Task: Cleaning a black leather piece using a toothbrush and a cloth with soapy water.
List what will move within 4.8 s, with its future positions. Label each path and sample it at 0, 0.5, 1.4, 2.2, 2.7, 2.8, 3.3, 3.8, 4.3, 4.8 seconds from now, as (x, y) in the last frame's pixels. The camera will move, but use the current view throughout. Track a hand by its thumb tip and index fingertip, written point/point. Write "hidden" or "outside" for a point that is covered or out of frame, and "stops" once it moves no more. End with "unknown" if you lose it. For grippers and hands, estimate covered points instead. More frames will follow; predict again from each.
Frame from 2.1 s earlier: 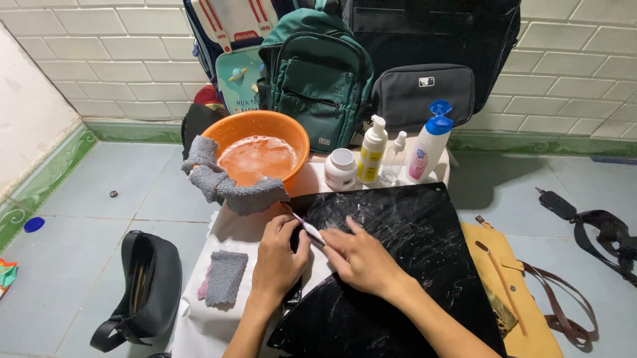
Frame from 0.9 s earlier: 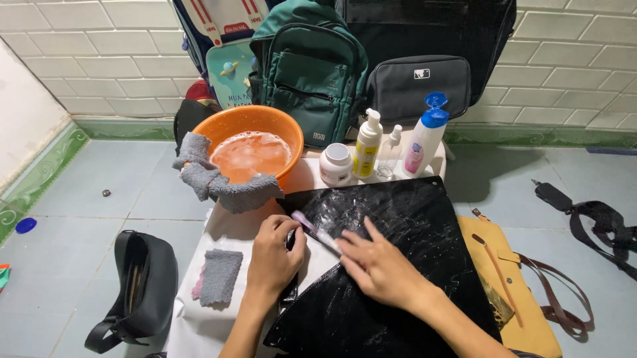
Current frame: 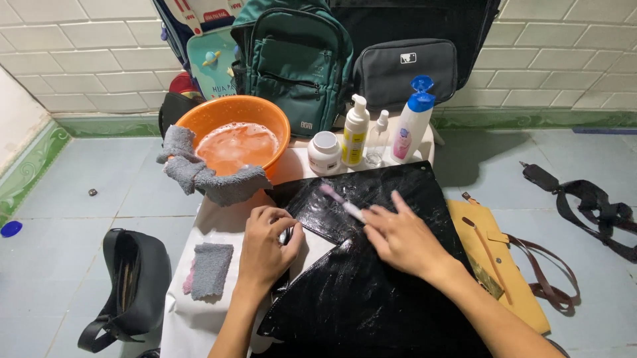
purple and white toothbrush: (349, 207) (361, 221) (394, 238) (435, 242) (436, 233) (447, 218) (451, 212) (478, 236) (451, 216) (458, 247)
left hand: (299, 227)/(297, 226) (310, 236)/(304, 234) (315, 241)/(311, 235) (314, 240)/(309, 236) (312, 243)/(308, 236) (313, 243)/(308, 236) (310, 241)/(305, 235) stops
right hand: (370, 229)/(363, 213) (387, 246)/(377, 230) (420, 269)/(407, 248) (472, 266)/(458, 253) (469, 256)/(451, 243) (475, 245)/(460, 231) (479, 240)/(465, 224) (498, 268)/(478, 252) (481, 239)/(463, 220) (494, 263)/(476, 253)

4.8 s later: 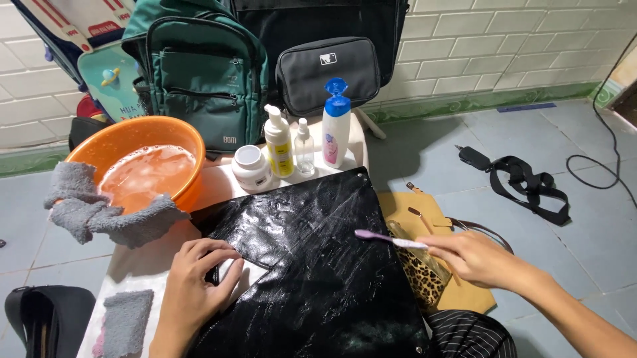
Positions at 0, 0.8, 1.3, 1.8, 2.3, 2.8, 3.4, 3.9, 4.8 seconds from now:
purple and white toothbrush: (400, 242) (402, 230) (348, 267) (295, 335) outside (269, 357) (313, 314) (329, 314) (368, 352)
black leather piece: (302, 271) (308, 277) (302, 278) (322, 256) (312, 278) (315, 273) (313, 269) (315, 267) (308, 268)
left hand: (240, 267)/(237, 261) (242, 265)/(239, 260) (234, 278)/(233, 269) outside outside/(223, 356) outside/(221, 357) outside outside outside
right hand: (433, 252)/(417, 244) (437, 258)/(418, 229) (388, 293)/(364, 271) outside/(311, 327) outside outside (347, 354)/(336, 324) (367, 350)/(350, 320) outside

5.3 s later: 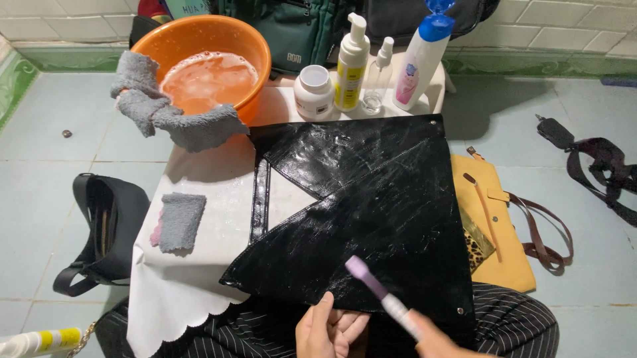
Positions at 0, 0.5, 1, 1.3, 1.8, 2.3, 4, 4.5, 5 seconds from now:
purple and white toothbrush: (391, 303) (401, 298) (399, 265) (430, 224) (390, 253) (335, 278) (451, 257) (462, 210) (466, 169)
black leather piece: (353, 211) (354, 211) (353, 212) (351, 210) (352, 215) (355, 214) hidden hidden (338, 216)
left hand: (322, 300)/(339, 304) (324, 302)/(333, 312) (328, 303)/(340, 314) (326, 303)/(339, 312) (329, 304)/(343, 313) (334, 306)/(338, 312) unknown
right hand: (416, 335)/(403, 308) (462, 332)/(459, 295) (433, 308)/(424, 277) (457, 267)/(451, 238) (426, 295)/(412, 264) (383, 310)/(364, 281) (491, 274)/(465, 261) (482, 213)/(474, 219) (486, 176)/(479, 173)

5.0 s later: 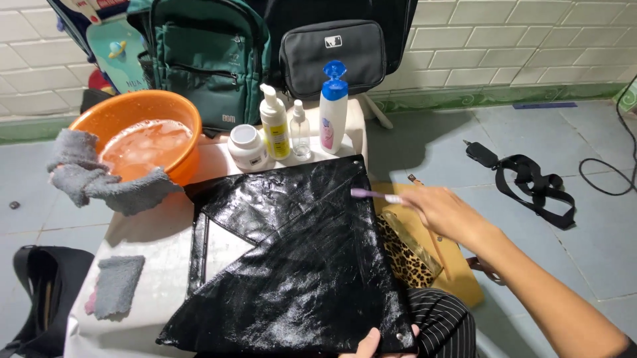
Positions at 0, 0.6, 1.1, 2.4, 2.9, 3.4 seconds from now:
purple and white toothbrush: (391, 198) (422, 315) (414, 285) (389, 314) (391, 344) outside
left hand: (372, 330)/(388, 311) (349, 326)/(393, 313) (339, 331)/(376, 305) (300, 333)/(335, 317) (293, 340)/(342, 314) (302, 336)/(334, 349)
right hand: (407, 203)/(403, 200) (447, 317)/(432, 321) (438, 293)/(433, 291) (414, 339)/(412, 344) outside/(394, 342) outside

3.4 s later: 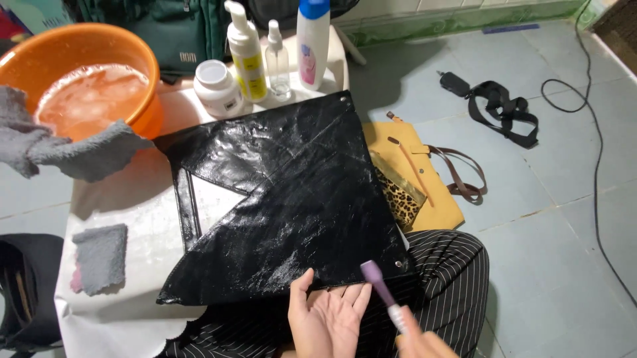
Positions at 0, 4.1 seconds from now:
purple and white toothbrush: (394, 311) (334, 288)
black leather piece: (281, 204) (298, 196)
left hand: (308, 276)/(340, 283) (250, 295)/(303, 278)
right hand: (403, 342)/(409, 309) (352, 321)/(344, 292)

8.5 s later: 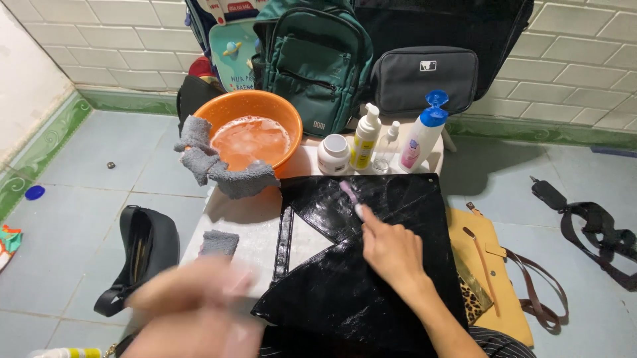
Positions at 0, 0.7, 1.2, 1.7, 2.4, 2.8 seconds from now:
purple and white toothbrush: (357, 207) (375, 215) (432, 233) (425, 228) (388, 262) (399, 265)
left hand: (267, 328)/(281, 275) (302, 215)/(294, 189) (309, 273)/(305, 246) (302, 317)/(309, 301) (304, 325)/(295, 289) (306, 325)/(293, 289)
right hand: (366, 230)/(360, 210) (388, 239)/(381, 220) (445, 262)/(434, 242) (443, 255)/(435, 239) (409, 285)/(399, 266) (419, 290)/(411, 268)

